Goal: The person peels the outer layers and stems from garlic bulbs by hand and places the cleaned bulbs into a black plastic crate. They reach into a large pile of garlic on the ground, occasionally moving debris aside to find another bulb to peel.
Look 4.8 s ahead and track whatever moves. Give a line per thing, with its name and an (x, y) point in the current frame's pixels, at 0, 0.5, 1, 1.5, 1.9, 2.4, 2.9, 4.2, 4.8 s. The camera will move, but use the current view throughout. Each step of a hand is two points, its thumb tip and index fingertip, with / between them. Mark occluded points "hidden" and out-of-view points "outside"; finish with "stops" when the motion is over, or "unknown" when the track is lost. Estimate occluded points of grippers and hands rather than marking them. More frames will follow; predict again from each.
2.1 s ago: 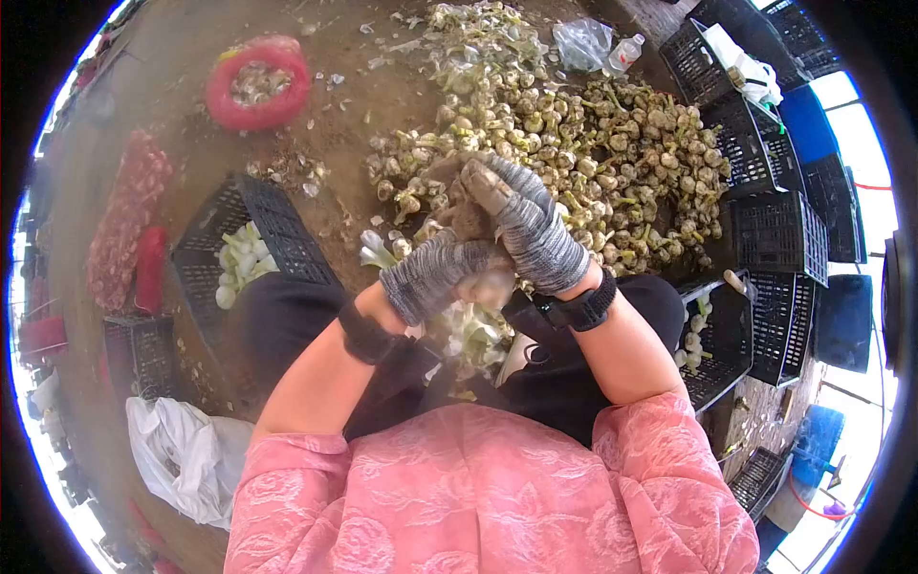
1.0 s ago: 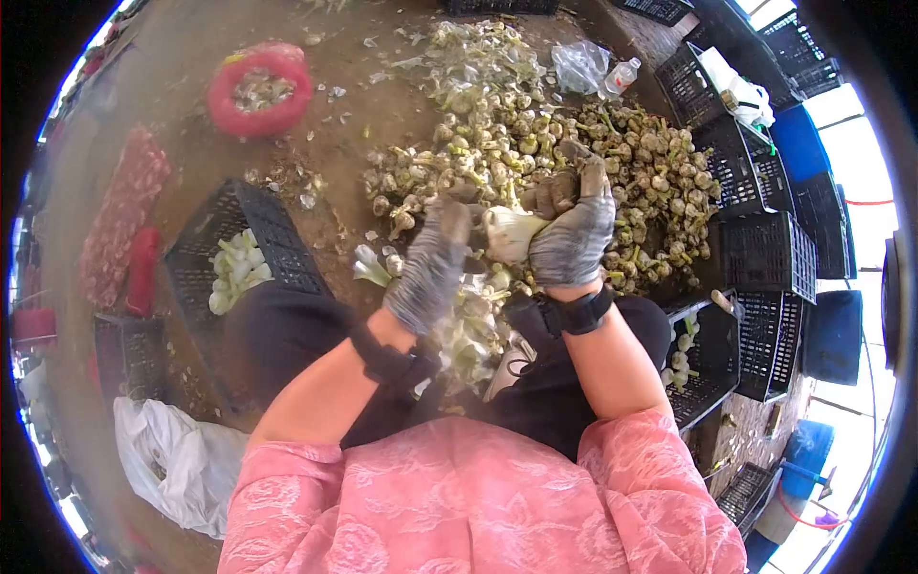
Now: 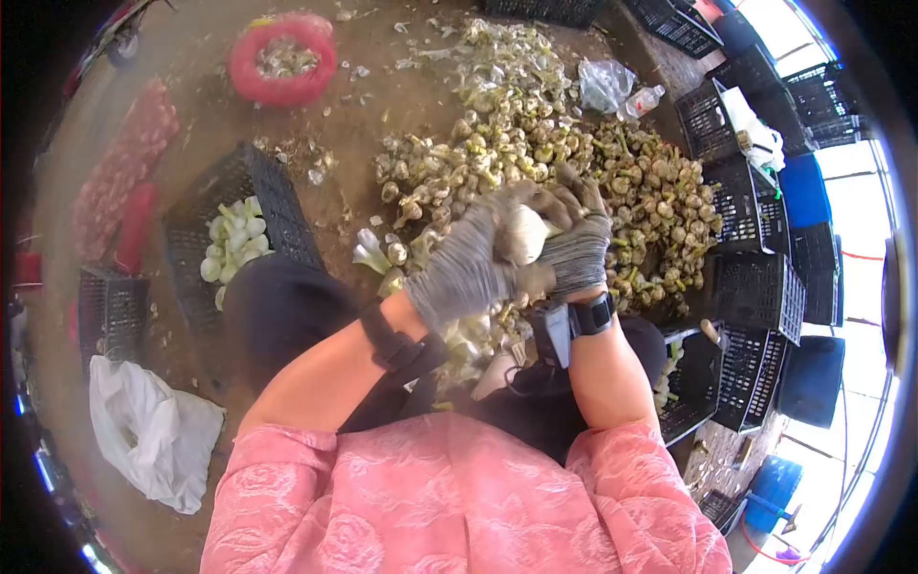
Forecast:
garlic bulb: hidden hidden (484, 206) (498, 231) (489, 224) (484, 226) (480, 212) (464, 247) (414, 216)
left hand: (553, 278)/(544, 194) (164, 202)/(172, 192) (493, 233)/(472, 173) (530, 269)/(513, 192) (511, 257)/(498, 194) (459, 186)/(497, 206) (489, 219)/(483, 179) (457, 208)/(483, 213) (387, 167)/(416, 162)
right hand: (595, 181)/(566, 172) (525, 227)/(533, 221) (530, 207)/(516, 188) (536, 232)/(531, 193) (528, 230)/(527, 201) (520, 236)/(525, 201) (525, 252)/(524, 221) (497, 259)/(503, 215) (497, 280)/(486, 231)

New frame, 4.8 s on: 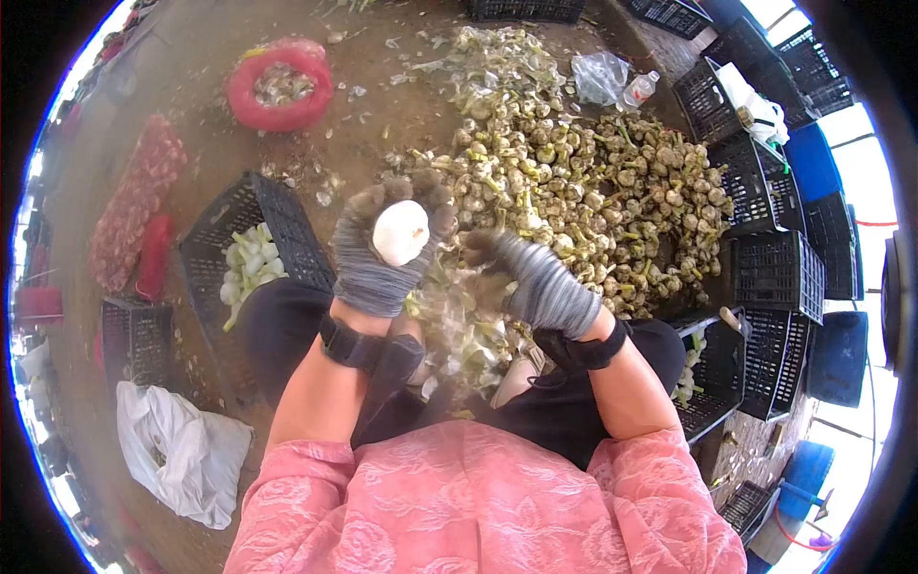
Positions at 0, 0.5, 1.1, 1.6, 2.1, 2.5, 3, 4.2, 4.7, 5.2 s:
garlic bulb: hidden hidden (493, 213) (473, 238) (482, 241) (483, 216) (458, 203) (496, 246) (482, 221) (470, 241)
left hand: (370, 189)/(396, 181) (228, 191)/(235, 183) (457, 223)/(435, 173) (502, 266)/(471, 204) (508, 276)/(493, 209) (492, 248)/(487, 205) (467, 231)/(455, 190) (511, 276)/(502, 201) (474, 240)/(475, 210) (450, 236)/(459, 207)
right hand: (492, 287)/(478, 239) (537, 228)/(547, 211) (499, 200)/(498, 194) (499, 233)/(491, 223) (519, 238)/(516, 215) (526, 221)/(517, 199) (533, 238)/(516, 222) (540, 215)/(540, 202) (535, 218)/(524, 201) (529, 217)/(505, 199)

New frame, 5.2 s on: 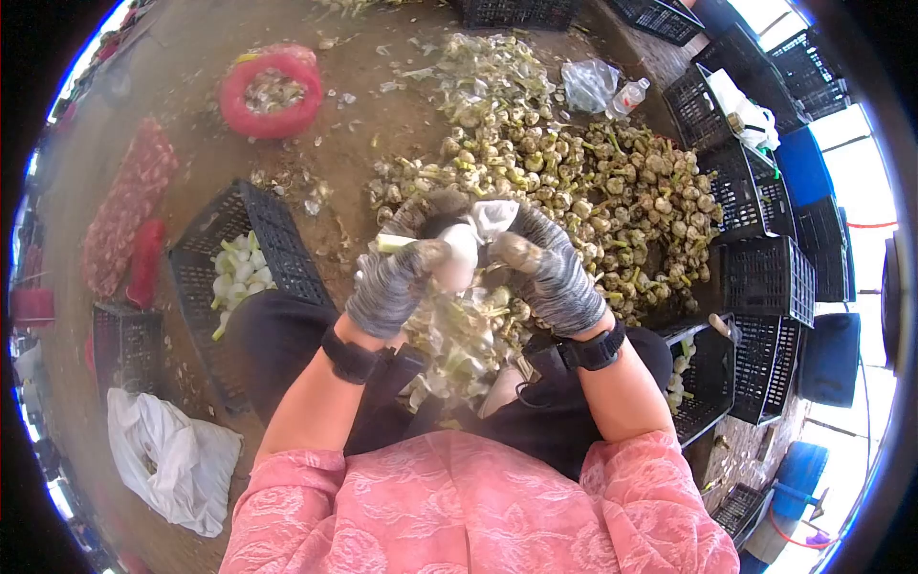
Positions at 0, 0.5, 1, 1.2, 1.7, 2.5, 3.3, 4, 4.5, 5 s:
garlic bulb: hidden hidden hidden (500, 274) (451, 224) (476, 259) (467, 250) (451, 226) (451, 246) (459, 243)
left hand: (433, 250)/(444, 220) (404, 250)/(432, 199) (152, 250)/(163, 226) (292, 192)/(304, 178) (451, 246)/(432, 190) (491, 285)/(471, 220) (459, 255)/(496, 231) (442, 234)/(458, 212) (447, 277)/(452, 251) (455, 245)/(458, 217)
right hand: (513, 232)/(489, 213) (531, 214)/(523, 207) (495, 291)/(500, 274) (509, 279)/(510, 267) (479, 247)/(459, 201) (495, 260)/(490, 231) (519, 265)/(508, 226) (526, 251)/(513, 220) (567, 249)/(546, 218) (496, 272)/(507, 214)

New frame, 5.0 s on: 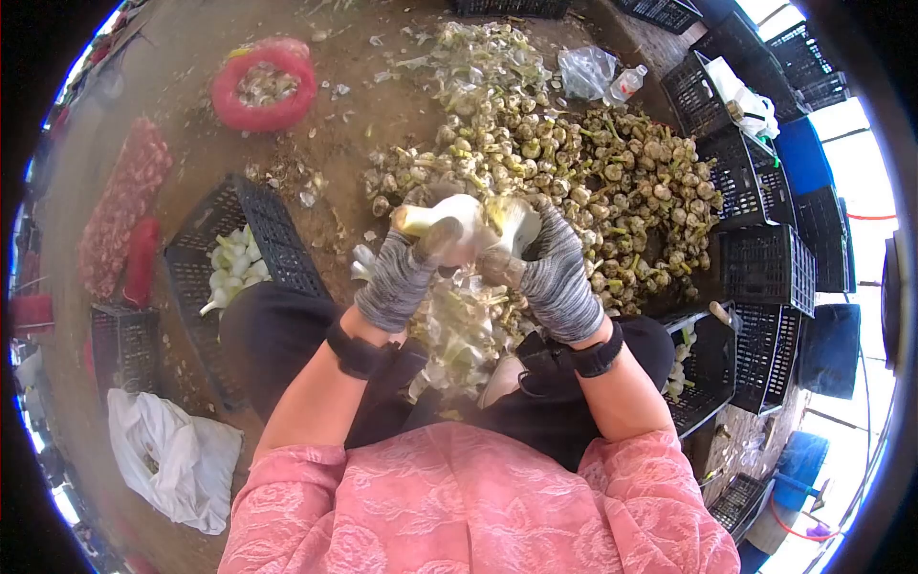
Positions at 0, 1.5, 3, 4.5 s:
garlic bulb: (455, 230) (440, 243) (489, 314) (483, 317)
left hand: (450, 232)/(453, 204) (418, 207)/(445, 201) (521, 322)/(504, 309) (509, 315)/(515, 292)
right hand: (492, 258)/(503, 199) (472, 262)/(473, 238) (541, 189)/(518, 200) (484, 303)/(481, 264)

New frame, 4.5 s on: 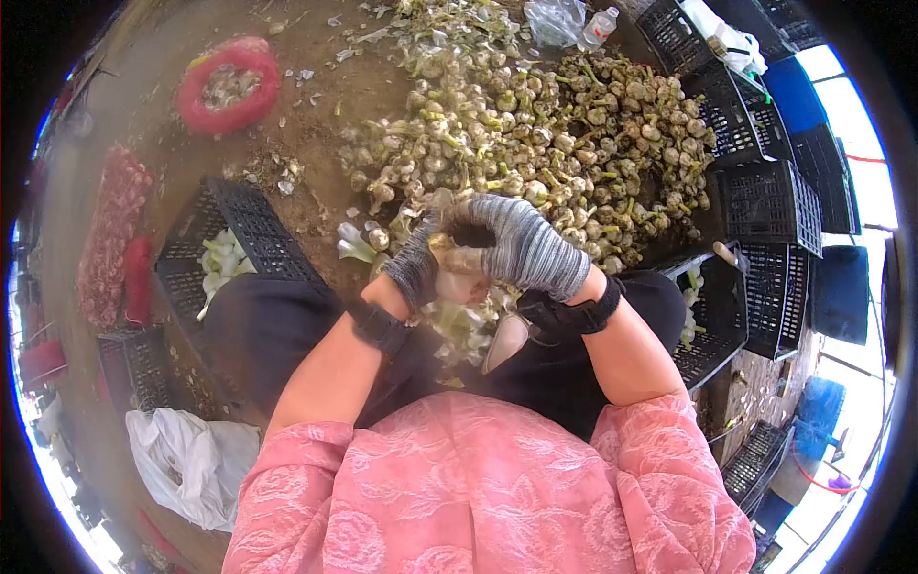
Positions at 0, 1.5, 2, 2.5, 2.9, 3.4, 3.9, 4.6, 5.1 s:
garlic bulb: (460, 277) (441, 181) (425, 178) (431, 172) (537, 90) hidden hidden hidden hidden
left hand: (491, 272)/(497, 247) (407, 177)/(414, 172) (417, 205)/(420, 185) (418, 201)/(415, 182) (345, 167)/(352, 168) (363, 169)/(382, 174) (418, 188)/(421, 175) (478, 232)/(439, 172) (472, 241)/(448, 181)
right hand: (453, 261)/(446, 221) (476, 150)/(455, 153) (467, 151)/(473, 142) (466, 139)/(475, 132) (556, 75)/(566, 50) (680, 250)/(680, 243) (541, 196)/(552, 191) (461, 195)/(464, 178) (479, 194)/(474, 175)

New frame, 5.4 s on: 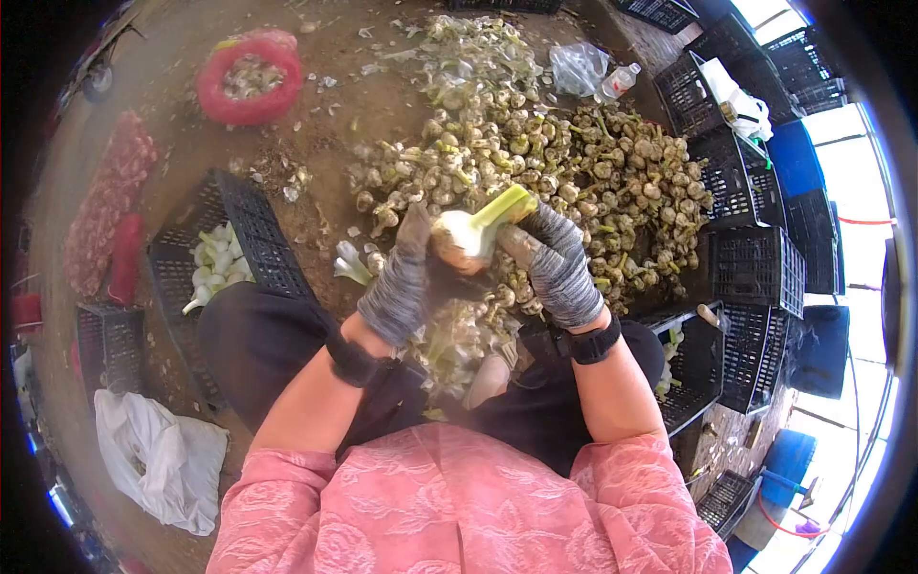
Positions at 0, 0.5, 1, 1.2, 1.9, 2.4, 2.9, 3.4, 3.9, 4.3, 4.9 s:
garlic bulb: (462, 240) (445, 228) (454, 241) (449, 237) (463, 251) (469, 264) (477, 273) (476, 285) (482, 274) (463, 252) (416, 227)
left hand: (416, 208)/(479, 227) (448, 233)/(448, 208) (452, 267)/(453, 206) (457, 260)/(447, 194) (471, 287)/(467, 205) (475, 299)/(478, 226) (472, 316)/(485, 229) (450, 311)/(481, 230) (455, 289)/(486, 226) (488, 295)/(470, 212) (373, 219)/(430, 202)
right hand: (506, 238)/(500, 209) (520, 234)/(503, 211) (488, 282)/(486, 251) (488, 303)/(490, 268) (498, 279)/(510, 251) (545, 224)/(534, 210) (521, 274)/(523, 228) (519, 287)/(511, 259) (531, 241)/(534, 223) (507, 266)/(513, 245) (546, 226)/(549, 215)

